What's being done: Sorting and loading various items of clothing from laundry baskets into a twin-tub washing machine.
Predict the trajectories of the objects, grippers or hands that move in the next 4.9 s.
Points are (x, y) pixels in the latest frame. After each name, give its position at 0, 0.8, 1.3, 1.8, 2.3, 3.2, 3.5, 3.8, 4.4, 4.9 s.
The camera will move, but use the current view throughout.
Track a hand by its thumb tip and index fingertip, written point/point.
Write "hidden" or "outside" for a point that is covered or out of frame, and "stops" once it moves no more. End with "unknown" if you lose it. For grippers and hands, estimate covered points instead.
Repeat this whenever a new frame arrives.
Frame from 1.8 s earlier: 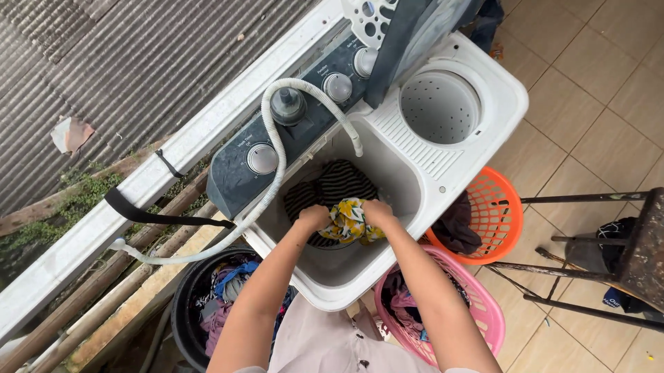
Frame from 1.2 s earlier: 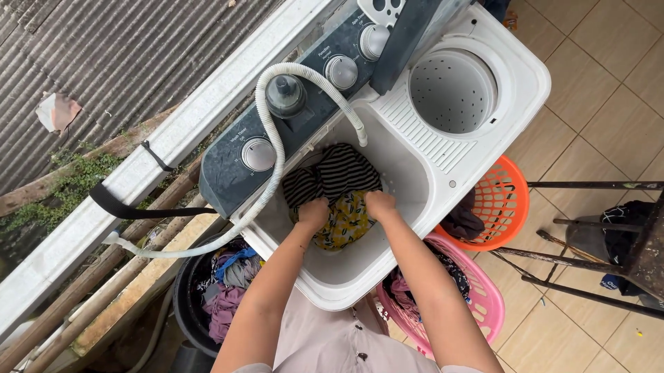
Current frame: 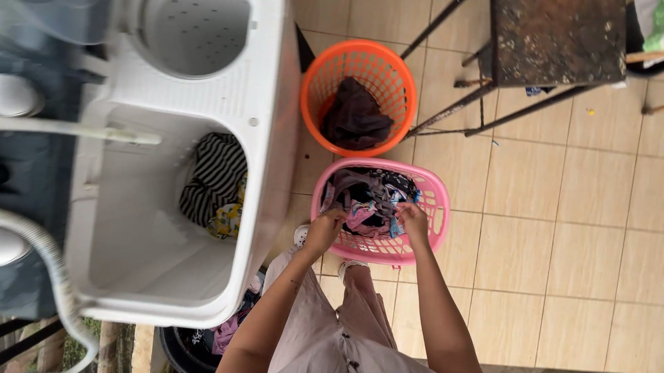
pink cartoon-print garment: (360, 216) (360, 216) (350, 221) (358, 231) (383, 210) (354, 210) stops
left hand: (342, 220)/(347, 216) (357, 216)/(359, 216) (355, 221)/(358, 220) (361, 217)/(357, 219) (394, 224)/(393, 211) (414, 230)/(413, 219) (364, 237)/(362, 232) (343, 248)/(343, 245) (329, 231)/(332, 228) (337, 227)/(340, 226)
right hand: (402, 210)/(396, 205) (393, 200)/(396, 193) (366, 219)/(365, 196) (371, 220)/(374, 223) (422, 202)/(418, 198) (435, 251)/(437, 246) (416, 247)/(417, 241) (403, 227)/(402, 224) (373, 214)/(370, 213) (352, 218)/(357, 208)

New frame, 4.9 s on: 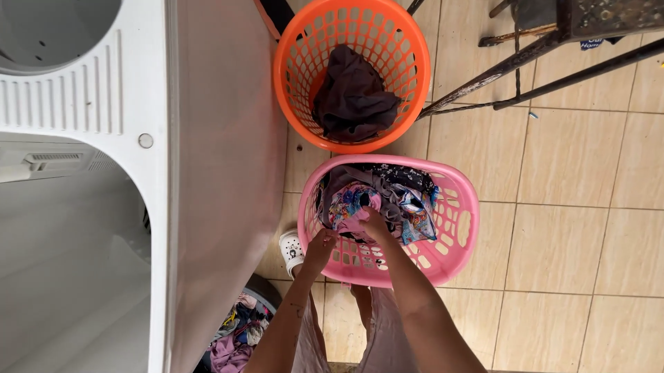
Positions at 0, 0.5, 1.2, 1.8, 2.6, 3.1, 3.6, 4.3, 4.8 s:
pink cartoon-print garment: (353, 208) (355, 217) (348, 265) outside outside (103, 262) (170, 272) stops
left hand: (334, 238)/(338, 235) (332, 239)/(335, 236) (319, 255)/(319, 259) outside outside outside outside/(111, 356) outside/(311, 369) outside/(321, 363)
right hand: (356, 219)/(362, 205) (350, 227)/(357, 229) (377, 317)/(383, 322) outside outside (46, 312)/(38, 304) (260, 303)/(248, 295) (453, 328)/(446, 313) (438, 338)/(431, 322)

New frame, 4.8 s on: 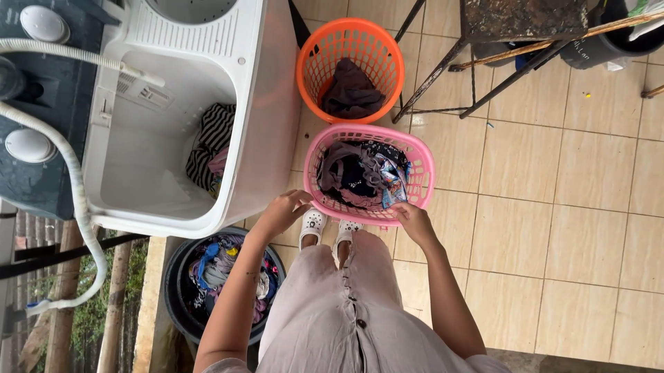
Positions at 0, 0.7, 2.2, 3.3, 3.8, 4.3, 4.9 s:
navy blue garment: (354, 174) (354, 174) (348, 174) (353, 172) (369, 172) (392, 155) (356, 135)
left hand: (309, 207)/(315, 200) (324, 194)/(328, 190) (339, 198)/(339, 197) (340, 193)/(336, 179) (355, 176)/(351, 164) (316, 118)/(306, 103) (229, 25)/(200, 22)
right hand: (393, 213)/(390, 206) (388, 199)/(385, 194) (344, 187)/(341, 172) (363, 167)/(368, 172) (375, 141)/(390, 164) (500, 115)/(501, 144) (495, 140)/(531, 134)

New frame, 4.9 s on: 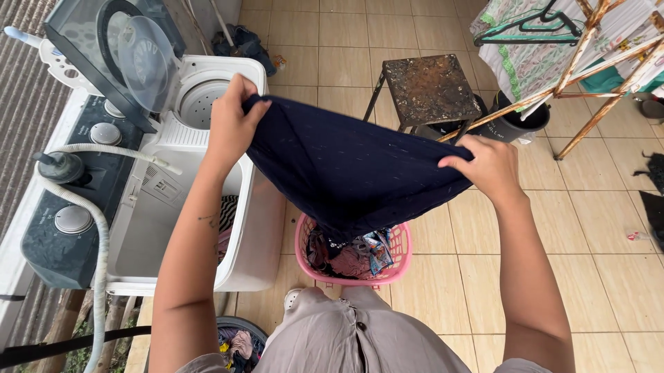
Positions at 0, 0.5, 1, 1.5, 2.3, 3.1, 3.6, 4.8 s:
navy blue garment: (348, 171) (344, 152) (316, 149) (362, 182) (337, 179) (296, 168) (270, 158) (188, 159)
left hand: (268, 102)/(252, 100) outside unknown
right hand: (440, 158)/(461, 151) (382, 186)/(398, 179) (379, 202)/(380, 187) (378, 115)/(380, 113) (369, 170)/(372, 157) (328, 178)/(328, 174) (391, 230)/(399, 247) (262, 163)/(252, 162)

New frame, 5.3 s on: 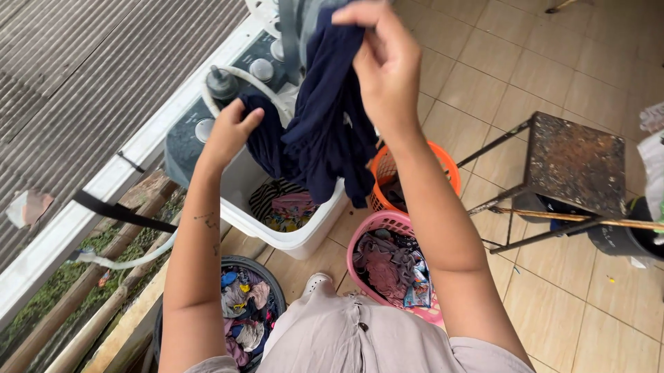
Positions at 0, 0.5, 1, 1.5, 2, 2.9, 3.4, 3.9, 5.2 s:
navy blue garment: (322, 124) (293, 156) (300, 202) stops
left hand: (263, 110)/(246, 120) (280, 149)/(277, 142) (276, 195)/(273, 193) (272, 175)/(269, 175) (335, 186)/(336, 188) (379, 270)/(381, 270) (381, 274)/(383, 275) (378, 275)/(379, 276) (373, 283)/(375, 283)
right hand: (349, 30)/(338, 24) (290, 53)/(272, 52) (311, 157)/(307, 155) (310, 153)/(305, 145) (388, 194)/(384, 187) (456, 308)/(455, 301) (440, 317)/(437, 311) (414, 302)/(410, 297) (377, 291)/(380, 291)

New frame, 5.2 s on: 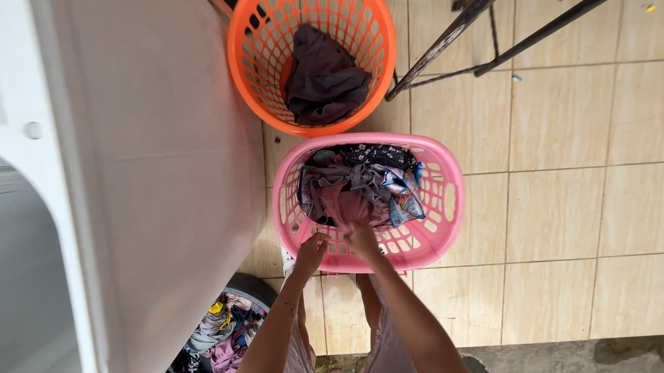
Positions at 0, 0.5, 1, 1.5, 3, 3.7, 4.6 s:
dusty pink garment: (349, 207) (349, 268) hidden outside hidden outside (8, 271)
left hand: (329, 241)/(333, 237) (338, 261)/(342, 241) outside unknown
right hand: (344, 237)/(348, 232) (344, 287)/(353, 279) unknown

